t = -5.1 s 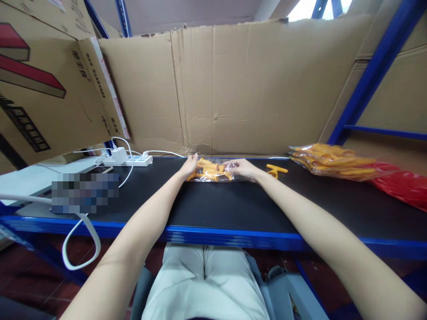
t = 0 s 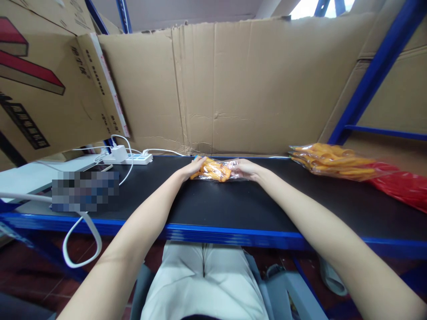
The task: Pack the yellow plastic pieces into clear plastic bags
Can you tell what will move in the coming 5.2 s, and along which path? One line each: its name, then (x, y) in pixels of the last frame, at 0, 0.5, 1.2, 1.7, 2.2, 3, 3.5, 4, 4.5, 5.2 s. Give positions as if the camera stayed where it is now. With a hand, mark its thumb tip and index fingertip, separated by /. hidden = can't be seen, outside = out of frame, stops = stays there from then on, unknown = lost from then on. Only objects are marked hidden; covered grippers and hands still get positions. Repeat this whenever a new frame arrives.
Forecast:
clear plastic bag with colorful header: (216, 170) (215, 169) (213, 175) (214, 182) (215, 182) (214, 189) (219, 194) hidden hidden (325, 146)
bunch of yellow plastic pieces: (213, 170) (213, 169) (213, 174) (214, 182) (214, 183) (213, 187) (219, 192) hidden hidden (326, 146)
right hand: (226, 169)/(224, 166) (228, 170)/(225, 169) (238, 161)/(242, 158) (230, 166)/(232, 165) (230, 167)/(233, 165) (226, 167)/(238, 174) (228, 175)/(223, 175) unknown

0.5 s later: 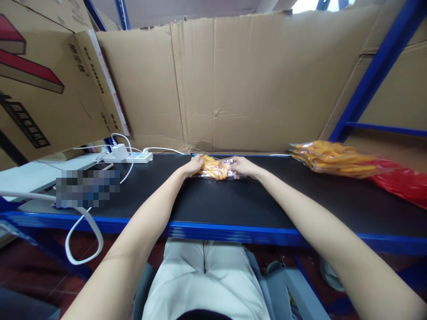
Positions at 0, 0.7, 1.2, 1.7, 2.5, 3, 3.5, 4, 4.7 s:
clear plastic bag with colorful header: (216, 167) (213, 173) (215, 180) (215, 181) (214, 187) (219, 192) hidden hidden (326, 144)
bunch of yellow plastic pieces: (213, 167) (213, 172) (214, 180) (214, 181) (214, 185) (219, 190) hidden hidden (327, 144)
right hand: (228, 168)/(225, 167) (238, 159)/(242, 156) (231, 164)/(233, 163) (230, 165)/(233, 164) (227, 165)/(238, 172) (229, 173)/(224, 174) unknown

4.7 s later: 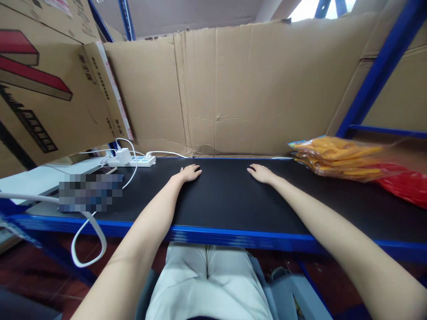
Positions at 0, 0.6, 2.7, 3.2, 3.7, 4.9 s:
clear plastic bag with colorful header: (328, 147) (328, 147) (332, 149) (333, 143) (323, 136) (226, 166)
bunch of yellow plastic pieces: (330, 147) (330, 147) (339, 150) (332, 145) (307, 133) (224, 167)
left hand: (201, 170)/(200, 167) (199, 170)/(199, 166) (197, 152)/(198, 138) (211, 175)/(212, 170) (210, 173)/(211, 169) (208, 170)/(209, 166)
right hand: (249, 168)/(250, 165) (249, 169)/(249, 166) (319, 142)/(322, 142) (317, 138)/(320, 139) (306, 122)/(309, 127) (232, 176)/(230, 157)

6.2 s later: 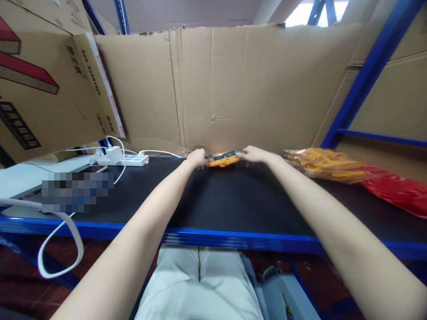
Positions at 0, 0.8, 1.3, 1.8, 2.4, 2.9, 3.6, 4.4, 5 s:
clear plastic bag with colorful header: (223, 158) (232, 138) (231, 125) (223, 92) (214, 133) (217, 139) (216, 149) (218, 150) (211, 151)
bunch of yellow plastic pieces: (223, 161) (232, 156) (232, 164) stops
left hand: (213, 160)/(210, 163) (217, 124)/(219, 126) (208, 104)/(211, 109) (181, 85)/(197, 93) (193, 145)/(194, 147) (195, 146)/(197, 146) (196, 144)/(198, 151) (189, 141)/(192, 150) (190, 146)/(190, 155)
right hand: (236, 154)/(240, 159) (247, 112)/(244, 116) (254, 94)/(246, 99) (245, 98)/(239, 85) (232, 151)/(223, 142) (236, 142)/(236, 142) (235, 141)/(233, 148) (236, 139)/(232, 148) (229, 144)/(228, 153)

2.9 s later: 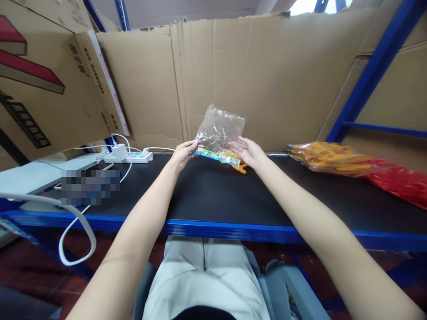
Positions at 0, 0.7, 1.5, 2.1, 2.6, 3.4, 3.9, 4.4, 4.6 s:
clear plastic bag with colorful header: (220, 135) (219, 144) (221, 145) (214, 147) (213, 154) (214, 157) (219, 156) (222, 138) (203, 127)
left hand: (198, 142)/(200, 142) (200, 140)/(201, 147) (192, 137)/(195, 146) (193, 143)/(193, 151) (192, 145)/(192, 149) (193, 147)/(192, 149) (201, 148)/(197, 142) (215, 159)/(233, 148) (199, 150)/(215, 139)
right hand: (239, 138)/(239, 137) (238, 137)/(236, 143) (239, 134)/(235, 143) (232, 140)/(232, 148) (230, 143)/(229, 149) (232, 145)/(234, 150) (237, 142)/(236, 143) (245, 135)/(244, 135) (241, 138)/(239, 139)

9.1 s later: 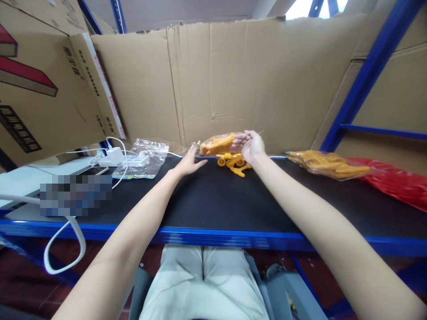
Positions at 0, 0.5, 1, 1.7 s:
clear bag of yellow pieces: (222, 143) (214, 150) (214, 159) (211, 159)
left hand: (205, 162)/(202, 143) (194, 157)/(201, 148) (199, 165)/(205, 159) (199, 165)/(200, 158)
right hand: (245, 132)/(238, 137) (236, 145)/(235, 151) (219, 167)/(215, 154) (217, 159)/(214, 160)

